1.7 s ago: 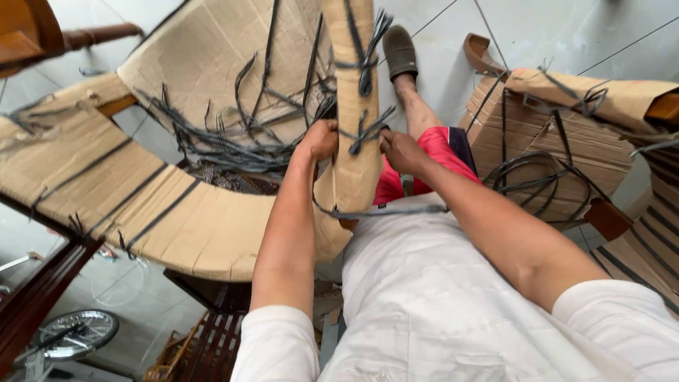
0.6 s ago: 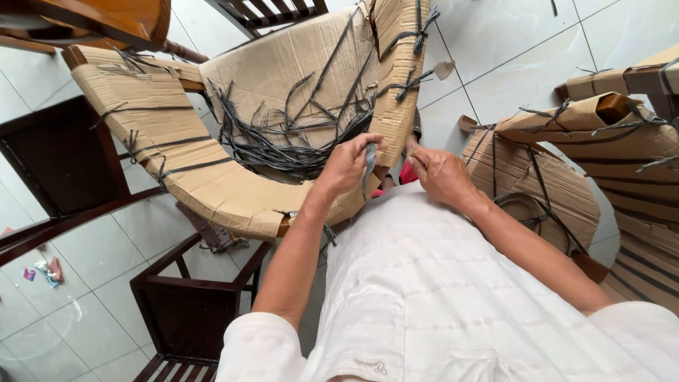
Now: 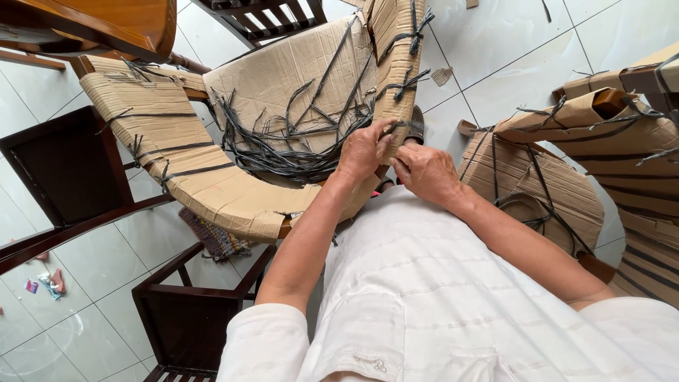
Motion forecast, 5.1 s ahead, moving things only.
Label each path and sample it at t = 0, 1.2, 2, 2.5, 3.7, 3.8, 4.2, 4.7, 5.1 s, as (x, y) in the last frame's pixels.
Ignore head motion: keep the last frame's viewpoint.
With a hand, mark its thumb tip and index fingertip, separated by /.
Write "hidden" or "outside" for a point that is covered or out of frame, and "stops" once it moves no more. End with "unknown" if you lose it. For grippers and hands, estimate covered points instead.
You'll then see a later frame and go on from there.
black plastic tying strip: (390, 129) (383, 146) (385, 146) (392, 152) (388, 141) (385, 138) (385, 136) (386, 138) (392, 142)
left hand: (391, 137)/(397, 122) (378, 129)/(379, 139) (389, 154)/(383, 156) (381, 152)/(378, 159) (388, 141)/(388, 145) (388, 139)/(387, 142) (387, 138)/(382, 132) (384, 150)/(378, 126) (385, 150)/(386, 140)
right hand: (393, 160)/(405, 166) (391, 148)/(386, 137) (394, 145)/(394, 148) (417, 150)/(420, 154) (396, 141)/(396, 141) (397, 142)/(396, 142) (391, 143)/(395, 142) (394, 144)/(392, 143) (396, 146)/(399, 150)

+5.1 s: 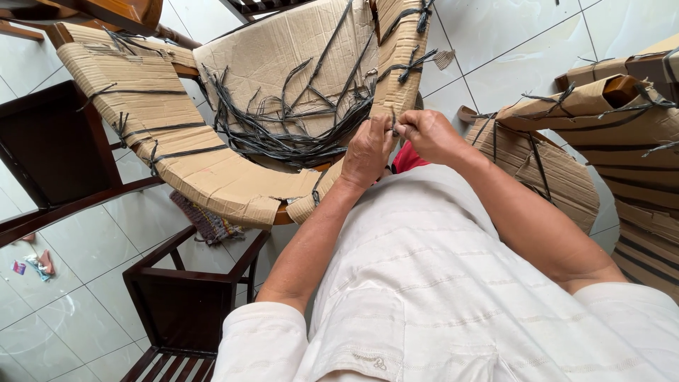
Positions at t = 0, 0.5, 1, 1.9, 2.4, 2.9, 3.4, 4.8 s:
black plastic tying strip: hidden hidden hidden hidden hidden hidden (326, 135) (288, 161)
left hand: (388, 134)/(390, 124) (390, 135)/(387, 137) (381, 139)/(378, 142) (343, 188)/(322, 178) (309, 174)/(306, 187) (293, 170)/(293, 189) (288, 172)/(287, 189) (304, 166)/(299, 144)
right hand: (399, 130)/(402, 134) (397, 127)/(397, 131) (412, 129)/(410, 127) (414, 90)/(409, 75) (354, 59)/(348, 55) (322, 103)/(322, 111) (320, 138)/(321, 133) (290, 162)/(303, 171)

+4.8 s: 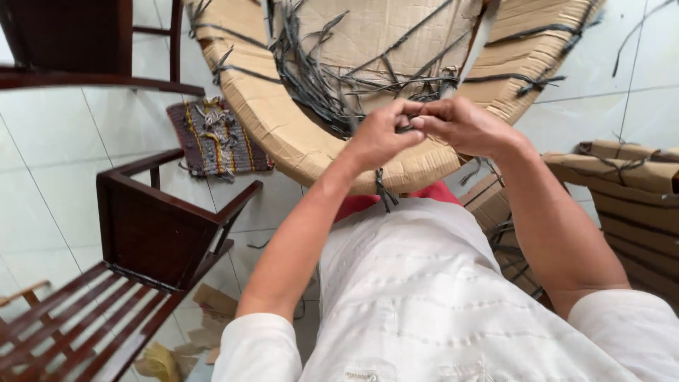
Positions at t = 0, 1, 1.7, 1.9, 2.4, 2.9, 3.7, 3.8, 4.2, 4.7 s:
black plastic tying strip: (408, 124) hidden (406, 165) (423, 174) (456, 187) (466, 185) (443, 179) (444, 180) (452, 174) (450, 168)
left hand: (421, 135)/(423, 110) (404, 142)/(399, 142) (389, 137)/(387, 134) (379, 130)/(373, 128) (440, 161)/(417, 156) (480, 180)/(476, 182) (443, 186)/(440, 189) (439, 186)/(433, 188) (453, 177)/(433, 183) (453, 170)/(431, 173)
right hand: (417, 126)/(426, 141) (471, 193)/(467, 200) (423, 173)/(416, 180) (437, 188)/(429, 195) (453, 193)/(455, 186) (454, 182)/(444, 184) (450, 191)/(455, 182) (453, 187)/(458, 178) (457, 185)/(466, 172) (454, 185)/(462, 177)

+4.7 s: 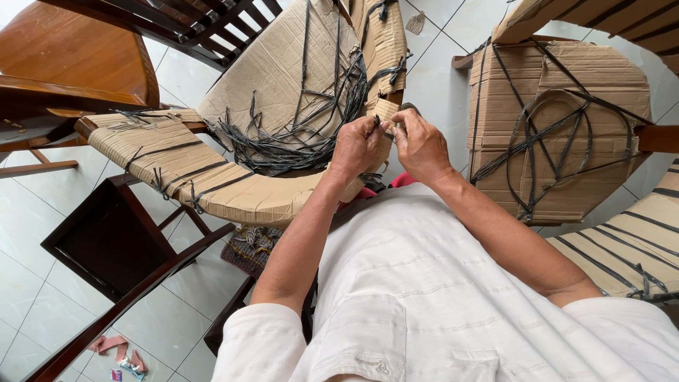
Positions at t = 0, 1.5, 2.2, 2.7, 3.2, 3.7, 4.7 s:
black plastic tying strip: (381, 122) (378, 134) (382, 133) (375, 132) (382, 136) (404, 139) (379, 125)
left hand: (385, 122)/(375, 138) (383, 142)/(384, 149) (388, 147)/(376, 132) (381, 139)/(374, 150) (367, 133)/(366, 146) (394, 139)/(393, 133) (389, 128)/(389, 128)
right hand: (394, 130)/(393, 120) (387, 134)/(385, 139) (387, 130)/(384, 135) (390, 132)/(386, 134) (410, 138)/(407, 143) (426, 139)/(425, 147) (393, 128)/(387, 127)

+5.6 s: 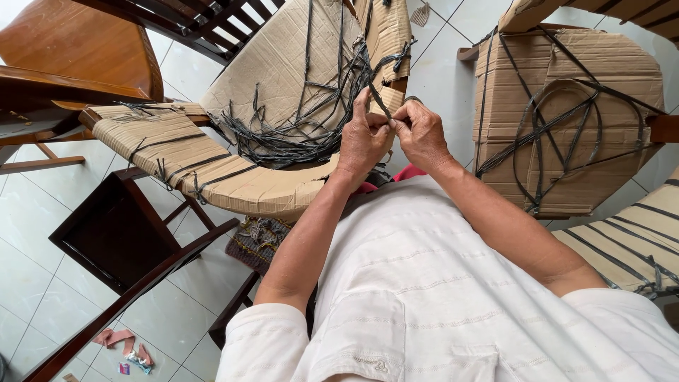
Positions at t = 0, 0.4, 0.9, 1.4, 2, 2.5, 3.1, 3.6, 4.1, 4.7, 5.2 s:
black plastic tying strip: (384, 109) (384, 106) (382, 109) (383, 110) (390, 120) (389, 122) (392, 123) (394, 130) stops
left hand: (388, 129)/(369, 86) (388, 128)/(368, 83) (387, 127)/(369, 84) (385, 128)/(373, 86) (386, 131)/(385, 125) (388, 131)/(383, 128) (376, 137)/(374, 137) (314, 173)/(309, 177) (283, 162)/(285, 186) (272, 168)/(276, 185) (278, 168)/(278, 181)
right hand: (391, 119)/(395, 120) (390, 115)/(391, 112) (391, 116)/(386, 116) (395, 122)/(390, 120) (392, 125)/(391, 131) (392, 124)/(390, 127) (403, 114)/(408, 121) (444, 108)/(439, 107) (326, 69)/(327, 70) (338, 129)/(336, 125) (302, 115)/(296, 111)

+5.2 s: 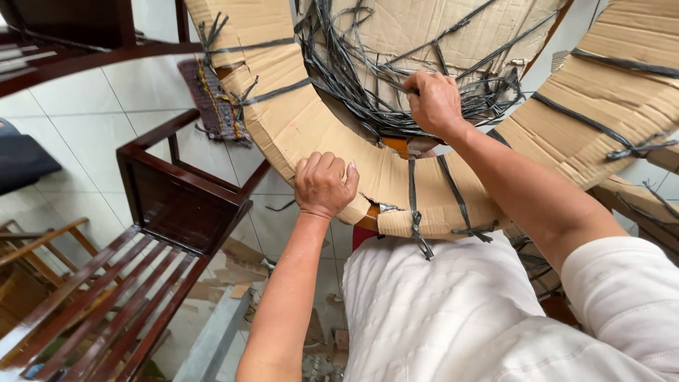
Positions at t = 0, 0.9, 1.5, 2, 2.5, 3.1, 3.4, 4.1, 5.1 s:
black plastic tying strip: (403, 85) (410, 149) (390, 108) (374, 103) (385, 120) (390, 119) (400, 133) (377, 244) (370, 231)
left hand: (351, 165)/(338, 176) (406, 203)/(406, 171) (382, 117)/(359, 135) (368, 127)/(360, 130) (365, 132)/(360, 131) (389, 140)/(386, 142) (413, 161)/(405, 166) (370, 244)/(368, 238) (370, 225)/(370, 218)
right hand: (408, 98)/(407, 87) (406, 190)/(412, 138) (498, 268)/(488, 254) (401, 234)/(398, 222) (366, 207)/(367, 199) (353, 186)/(358, 181) (357, 190)/(362, 187) (363, 252)/(357, 253) (374, 246)/(374, 239)

